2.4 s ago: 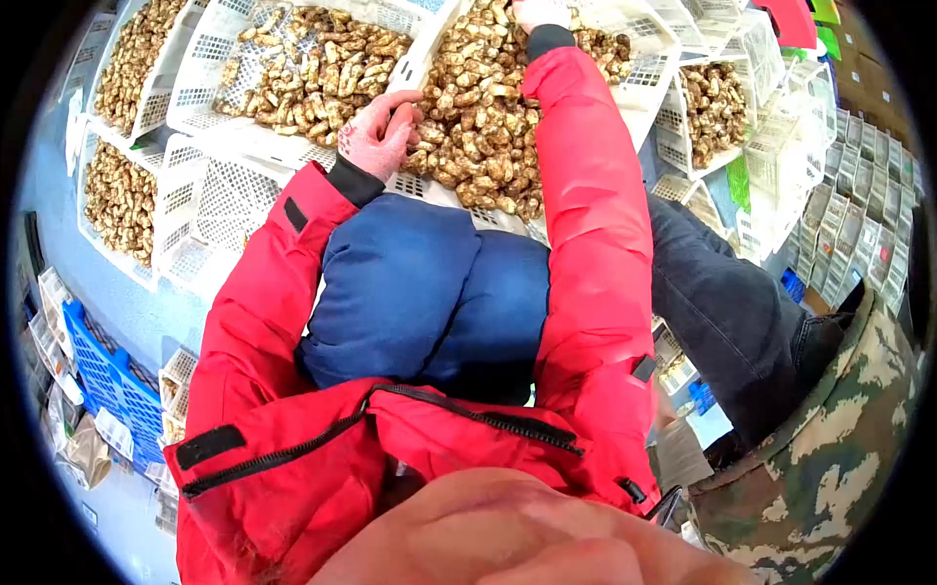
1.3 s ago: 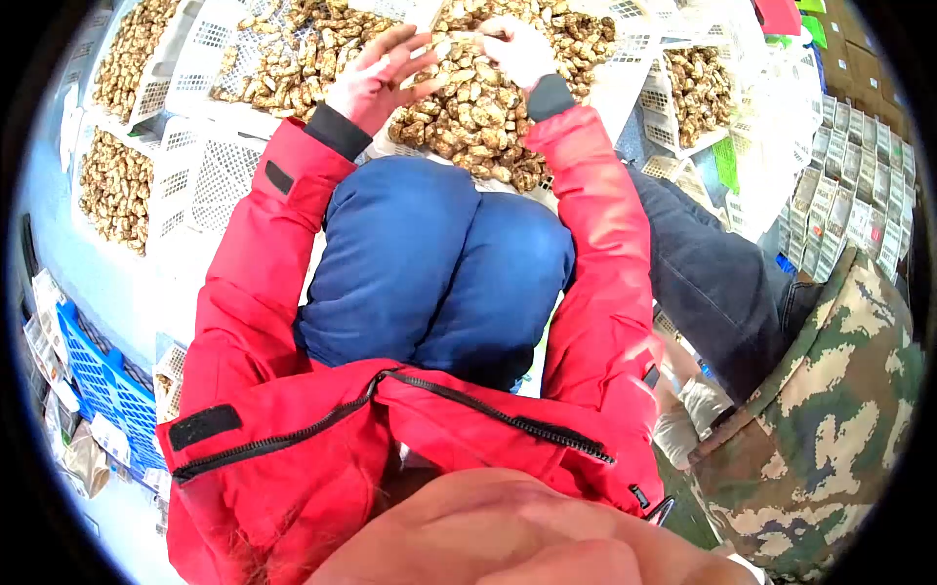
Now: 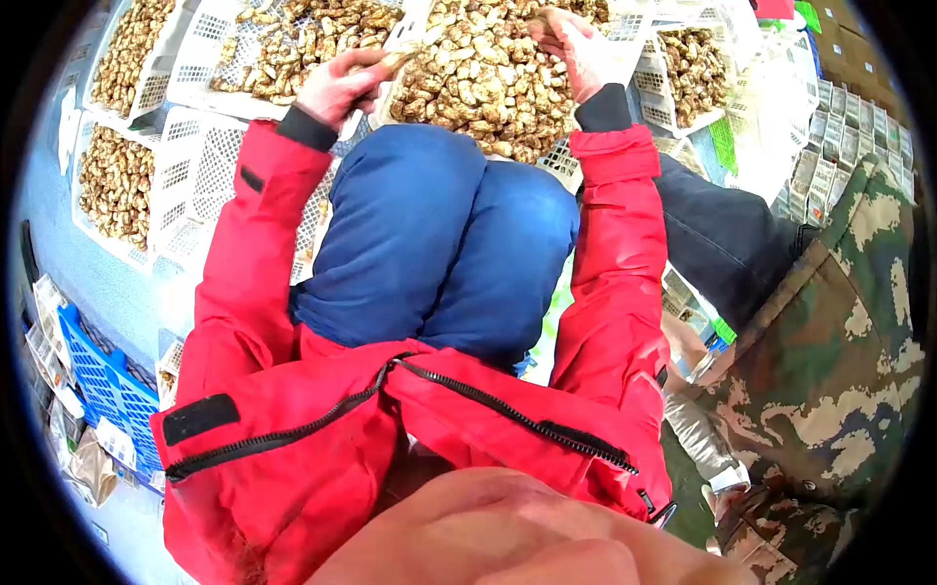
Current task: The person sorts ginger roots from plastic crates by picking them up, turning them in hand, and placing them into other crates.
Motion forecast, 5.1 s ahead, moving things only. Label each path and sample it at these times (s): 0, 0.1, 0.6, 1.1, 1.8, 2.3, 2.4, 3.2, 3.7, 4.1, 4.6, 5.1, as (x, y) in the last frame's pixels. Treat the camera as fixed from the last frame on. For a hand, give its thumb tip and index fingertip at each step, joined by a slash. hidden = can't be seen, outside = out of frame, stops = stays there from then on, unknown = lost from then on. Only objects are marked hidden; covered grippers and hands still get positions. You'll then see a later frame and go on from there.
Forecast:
elongated ginger root: (395, 60) (333, 105) hidden hidden hidden hidden hidden hidden hidden hidden hidden hidden
small round ginger root: hidden hidden hidden hidden hidden hidden hidden hidden hidden (390, 65) (379, 70) (227, 199)
small bunch of ginger roots: hidden hidden hidden hidden hidden hidden hidden hidden hidden (529, 23) (530, 36) (605, 86)
left hand: (379, 72)/(383, 63) (317, 125)/(319, 111) (370, 48)/(392, 40) (407, 46)/(422, 46) (407, 44)/(419, 44) (408, 44)/(419, 44) (406, 42)/(418, 43) (404, 45)/(417, 42) (390, 29)/(412, 40) (369, 22)/(412, 36) (337, 30)/(399, 33) (213, 183)/(228, 170)
right hand: (554, 23)/(541, 19) (557, 27)/(548, 22) (535, 42)/(539, 23) (510, 55)/(506, 38) (544, 13)/(570, 5) (525, 44)/(520, 33) (544, 12)/(551, 3) (569, 53)/(562, 42) (497, 11)/outside (543, 25)/(527, 4) (540, 39)/(526, 12) (610, 77)/(605, 58)

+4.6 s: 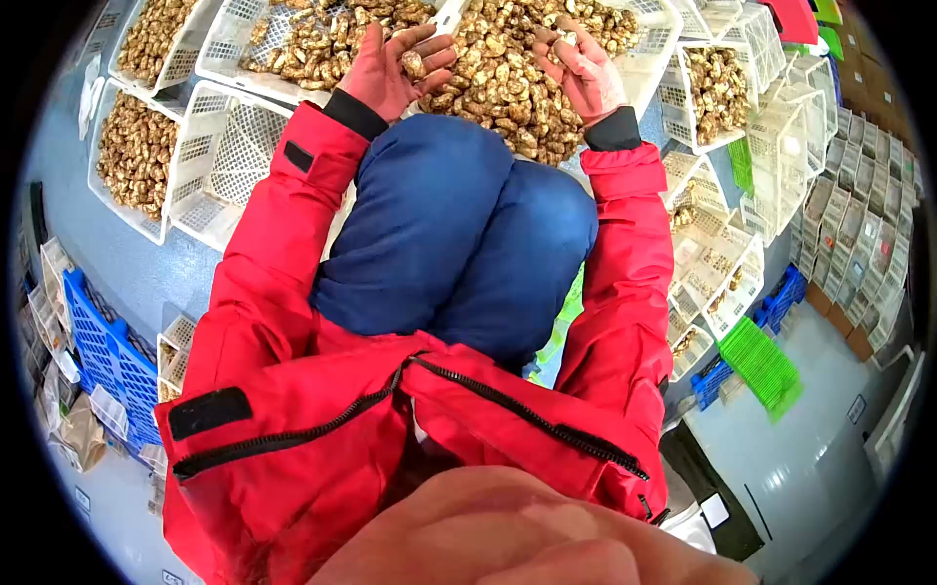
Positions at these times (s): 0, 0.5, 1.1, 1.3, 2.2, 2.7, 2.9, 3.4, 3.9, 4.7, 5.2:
small round ginger root: (413, 64) (249, 178) hidden hidden hidden hidden hidden hidden hidden hidden hidden
small bunch of ginger roots: (562, 45) (630, 99) (652, 150) (649, 148) (631, 140) (630, 144) (621, 138) (611, 130) (566, 81) (547, 52) hidden
left hand: (375, 21)/(435, 30) (235, 161)/(251, 149) (285, 248)/(288, 246) (276, 246)/(277, 244) (298, 232)/(304, 229) (284, 213)/(282, 202) (263, 186)/(251, 184) (270, 166)/(268, 165) (339, 95)/(359, 82) (363, 83)/(371, 80) (371, 58)/(390, 70)
right hand: (572, 49)/(559, 21) (635, 92)/(632, 72) (660, 146)/(660, 126) (656, 141)/(657, 122) (647, 131)/(640, 117) (640, 131)/(633, 122) (625, 126)/(624, 119) (613, 118)/(615, 114) (569, 83)/(563, 59) (557, 52)/(547, 36) (570, 78)/(569, 64)

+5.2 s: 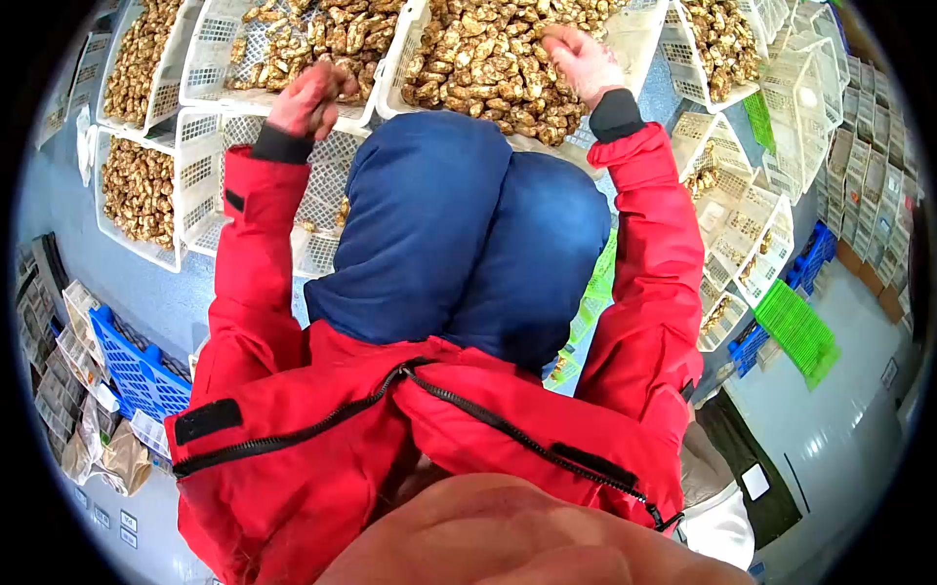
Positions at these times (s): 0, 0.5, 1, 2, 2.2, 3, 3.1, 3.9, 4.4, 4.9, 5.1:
large white crate full of ginger: (512, 51) (512, 51) (512, 51) (512, 51) (512, 51) (512, 51) (512, 51) (527, 46) (523, 17) outside outside
short brown ginger root: hidden hidden (352, 87) (360, 85) (370, 79) (374, 74) (377, 71) hidden hidden hidden hidden
left hand: (322, 72)/(349, 79) (318, 130)/(333, 129) (333, 46)/(351, 31) (352, 66)/(365, 39) (359, 53)/(378, 34) (370, 41)/(390, 25) (373, 38)/(395, 25) (390, 62)/(392, 51) (375, 43)/(369, 54) (359, 17)/(345, 17) outside/(342, 10)
right hand: (543, 48)/(543, 34) (568, 51)/(576, 27) (545, 37)/(554, 6) (560, 45)/(562, 26) (482, 93)/(469, 73) (564, 96)/(560, 80) (561, 92)/(560, 75) (603, 82)/(605, 63) (618, 61)/(605, 59) (639, 3)/(653, 11) (648, 17)/(643, 30)

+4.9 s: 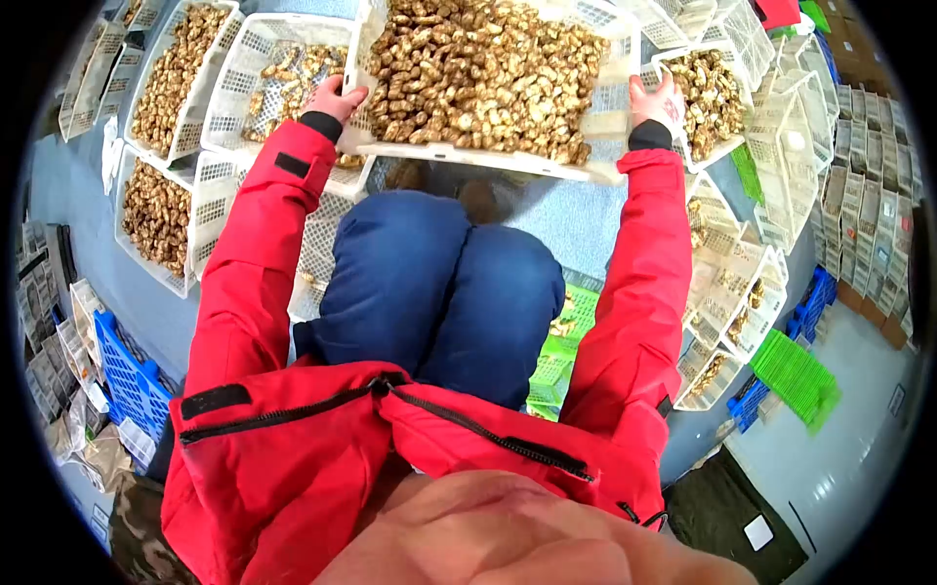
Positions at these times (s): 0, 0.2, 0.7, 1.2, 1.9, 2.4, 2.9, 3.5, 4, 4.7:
large white crate full of ginger: (490, 80) (493, 77) (502, 87) (506, 75) (496, 115) (488, 115) stops
pale-tipped ginger root: hidden hidden hidden hidden hidden hidden (442, 124) (422, 137) (418, 114) (309, 198)
left hand: (365, 91)/(354, 88) (358, 69)/(352, 81) (328, 72)/(328, 88) (318, 84)/(316, 105) (364, 76)/(359, 88) (361, 94)/(375, 79) (423, 110)/(440, 114) (426, 114)/(441, 109) (409, 93)/(430, 96) (283, 184)/(284, 176)
right hand: (620, 78)/(635, 84) (632, 90)/(628, 103) (662, 136)/(654, 139) (671, 158)/(664, 157) (620, 126)/(638, 122) (534, 127)/(540, 108) (457, 128)/(455, 113) (536, 86)/(546, 63) (534, 102)/(539, 94) (507, 134)/(500, 115)

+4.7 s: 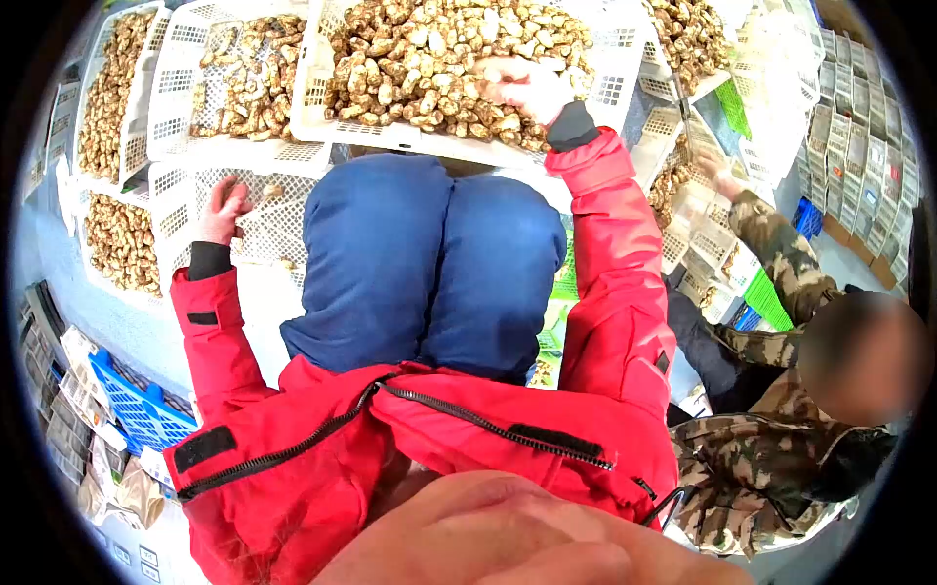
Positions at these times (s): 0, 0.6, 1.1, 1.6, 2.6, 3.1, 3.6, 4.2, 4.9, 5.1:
slender brown ginger root: hidden hidden (378, 99) (299, 155) (323, 131) (320, 131) (324, 131) (342, 124) (315, 135) (276, 139)
left hand: (241, 183)/(240, 173) (400, 51)/(416, 52) (390, 54)/(406, 52) (290, 116)/(313, 102) (325, 81)/(345, 76) (320, 82)/(345, 80) (326, 82)/(351, 79) (352, 74)/(378, 72) (320, 90)/(330, 71) (266, 103)/(281, 82)
right hand: (493, 86)/(481, 65) (503, 25)/(495, 14) (454, 33)/(458, 14) (547, 66)/(548, 50) (498, 32)/(485, 17) (508, 16)/(498, 3) (514, 65)/(508, 42) (527, 9)/outside (374, 60)/(370, 28) (415, 71)/(411, 41)

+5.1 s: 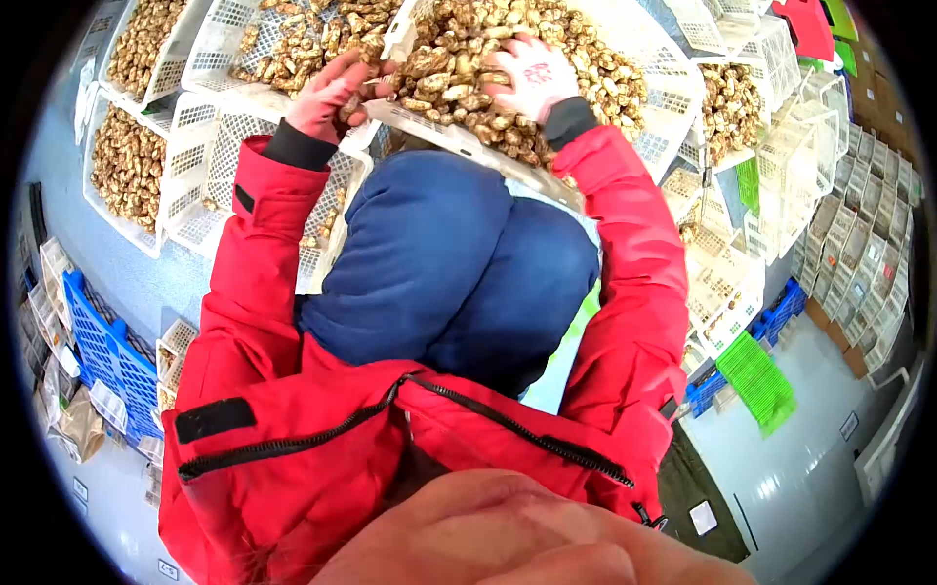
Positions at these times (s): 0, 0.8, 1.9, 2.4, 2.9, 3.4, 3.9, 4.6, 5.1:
slender brown ginger root: (348, 108) hidden (410, 104) (389, 102) (368, 98) (372, 101) (391, 104) (365, 110) (397, 117)
plump pale ginger root: hidden hidden hidden hidden hidden hidden hidden (490, 87) (454, 64)
left hand: (354, 68)/(369, 52) (421, 100)/(442, 77) (429, 60)/(451, 60) (402, 56)/(425, 55) (374, 51)/(398, 49) (380, 56)/(405, 53) (413, 56)/(435, 60) (380, 64)/(402, 62) (411, 77)/(436, 58)
right hand: (496, 84)/(500, 55) (595, 95)/(611, 74) (544, 60)/(525, 42) (541, 88)/(544, 69) (522, 65)/(525, 53) (520, 62)/(529, 48) (495, 96)/(497, 83) (516, 88)/(495, 62) (468, 79)/(460, 41)

